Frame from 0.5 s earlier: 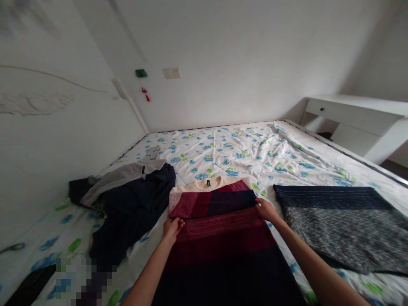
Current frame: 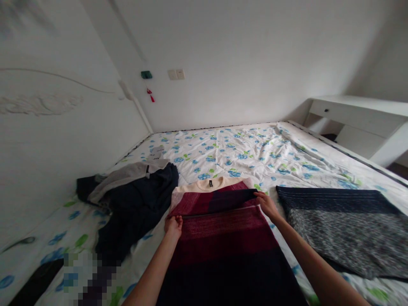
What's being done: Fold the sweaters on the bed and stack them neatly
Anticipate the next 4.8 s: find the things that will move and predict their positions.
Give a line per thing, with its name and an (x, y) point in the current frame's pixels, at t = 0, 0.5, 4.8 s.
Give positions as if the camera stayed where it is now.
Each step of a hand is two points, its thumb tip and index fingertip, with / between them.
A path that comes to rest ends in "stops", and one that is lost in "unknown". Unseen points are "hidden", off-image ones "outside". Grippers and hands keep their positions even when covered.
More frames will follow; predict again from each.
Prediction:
left hand: (179, 216)/(174, 215) (178, 213)/(177, 208) (172, 297)/(174, 281)
right hand: (259, 197)/(253, 193) (253, 208)/(249, 203) (284, 280)/(284, 272)

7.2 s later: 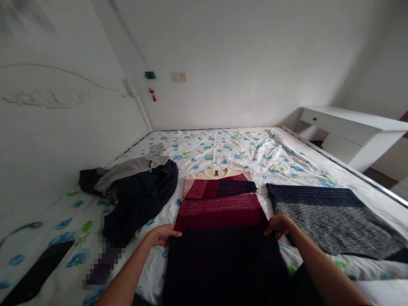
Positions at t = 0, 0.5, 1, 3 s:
left hand: (184, 236)/(178, 232) (184, 210)/(180, 211) (179, 197)/(180, 197) (179, 207)/(176, 199)
right hand: (263, 239)/(268, 234) (257, 215)/(264, 214) (253, 200)/(258, 204) (252, 206)/(252, 203)

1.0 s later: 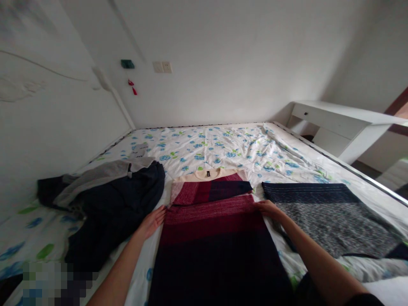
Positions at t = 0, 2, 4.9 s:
cream, burgundy and navy striped sweater: (214, 229) (210, 237) (213, 240)
left hand: (166, 206)/(167, 206) (165, 219)/(162, 208) (170, 249)/(168, 236)
right hand: (250, 203)/(255, 207) (248, 211)/(248, 206) (257, 221)/(258, 215)

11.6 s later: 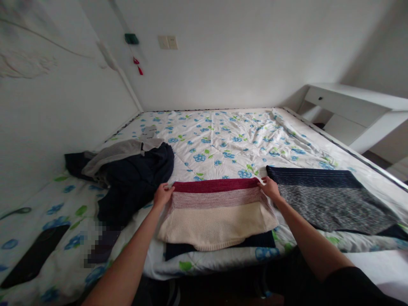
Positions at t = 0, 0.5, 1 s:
right hand: (259, 183)/(260, 180) (236, 194)/(235, 184) (219, 186)/(219, 177)

